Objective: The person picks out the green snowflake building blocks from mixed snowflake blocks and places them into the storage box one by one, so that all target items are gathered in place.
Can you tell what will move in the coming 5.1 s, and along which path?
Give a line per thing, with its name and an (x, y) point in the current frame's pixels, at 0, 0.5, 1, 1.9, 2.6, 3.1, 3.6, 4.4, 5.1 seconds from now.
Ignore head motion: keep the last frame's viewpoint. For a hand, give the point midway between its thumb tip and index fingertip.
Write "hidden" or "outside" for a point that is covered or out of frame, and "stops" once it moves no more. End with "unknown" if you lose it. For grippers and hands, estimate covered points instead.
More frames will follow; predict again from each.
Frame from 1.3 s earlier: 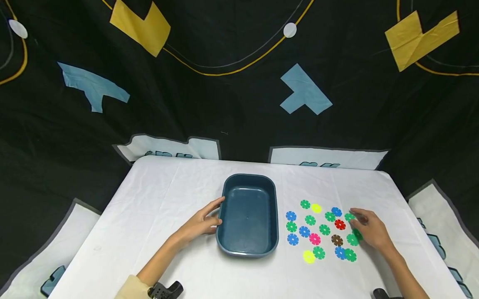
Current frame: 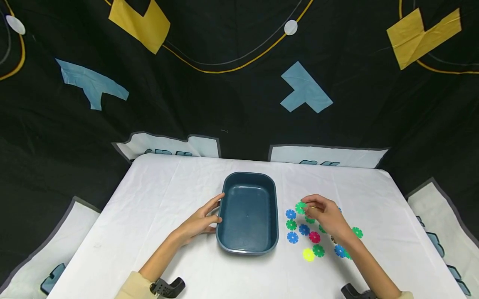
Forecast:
green snowflake block: (301, 208) (246, 219) (235, 235) (232, 238) stops
green snowflake block: (310, 219) (310, 219) (310, 219) (310, 219) (310, 219) (310, 219) (311, 218) (277, 211) (237, 220)
right hand: (297, 204) (243, 215) (232, 230) (232, 228) (296, 212) (304, 218) (305, 218) (273, 208) (233, 216)

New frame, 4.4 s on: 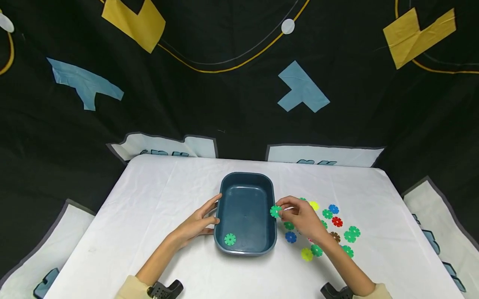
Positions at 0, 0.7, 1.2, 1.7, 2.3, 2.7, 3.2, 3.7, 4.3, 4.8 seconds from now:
green snowflake block: (275, 211) (235, 220) (230, 225) stops
green snowflake block: (289, 225) (289, 225) (289, 225) (289, 225) (289, 225) (289, 225) (289, 225) (290, 223) (268, 209) (240, 209)
right hand: (271, 208) (231, 217) (228, 221) (229, 221) (260, 206) (282, 217) (282, 222) (282, 222) (262, 205) (234, 206)

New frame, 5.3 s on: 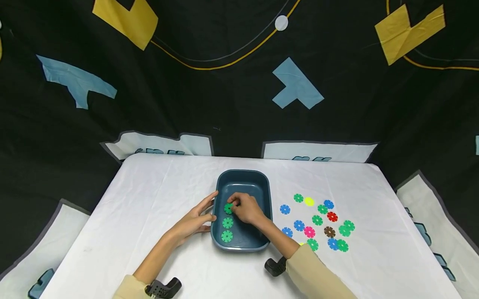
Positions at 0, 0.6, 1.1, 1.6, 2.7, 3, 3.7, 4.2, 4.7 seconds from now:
green snowflake block: (299, 198) (299, 198) (299, 198) hidden (299, 198) (294, 196) (249, 189) (233, 195) (230, 198)
right hand: (224, 204) (225, 205) (246, 189) (277, 196) (292, 196) (288, 192) (244, 186) (228, 192) (226, 194)

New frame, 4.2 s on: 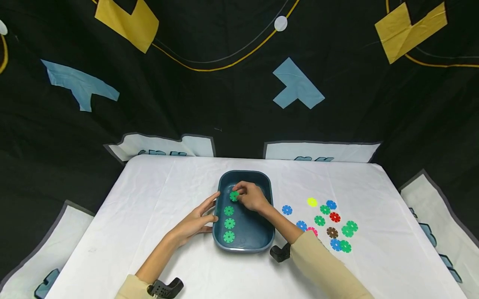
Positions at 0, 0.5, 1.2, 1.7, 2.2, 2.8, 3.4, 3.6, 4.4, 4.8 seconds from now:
green snowflake block: (347, 231) (347, 231) (347, 231) (347, 231) (347, 231) (347, 231) (347, 231) (348, 232) (330, 218) (300, 203)
right hand: (230, 193) (228, 195) (227, 196) (249, 184) (318, 201) (342, 226) (339, 229) (340, 229) (322, 216) (294, 200)

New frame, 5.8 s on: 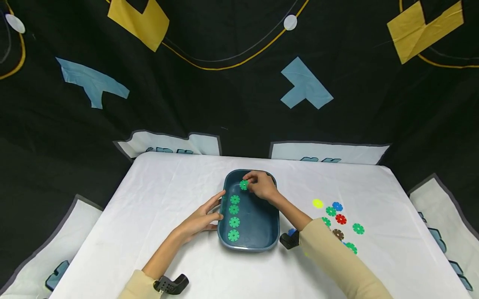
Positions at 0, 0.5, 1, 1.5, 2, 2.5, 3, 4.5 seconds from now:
green snowflake block: (244, 184) (241, 190) (237, 189) stops
green snowflake block: (358, 228) (358, 228) (358, 228) (358, 228) (358, 228) (358, 228) (358, 228) (322, 213)
right hand: (241, 182) (238, 187) (235, 186) (233, 187) (256, 186) (321, 201) (356, 224) (316, 210)

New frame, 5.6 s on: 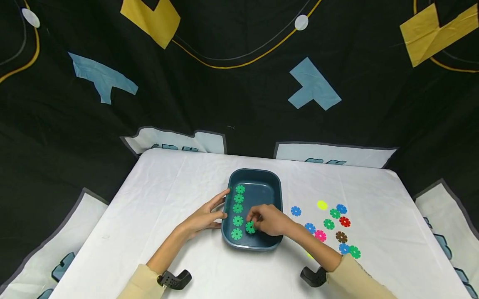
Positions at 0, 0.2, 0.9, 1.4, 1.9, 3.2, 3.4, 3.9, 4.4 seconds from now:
green snowflake block: (329, 224) (329, 224) (329, 224) (329, 224) (329, 224) (314, 212) (302, 206) (265, 206) (251, 217)
right hand: (246, 222) (244, 226) (242, 224) (274, 214) (316, 221) (308, 209) (296, 203) (260, 203) (245, 214)

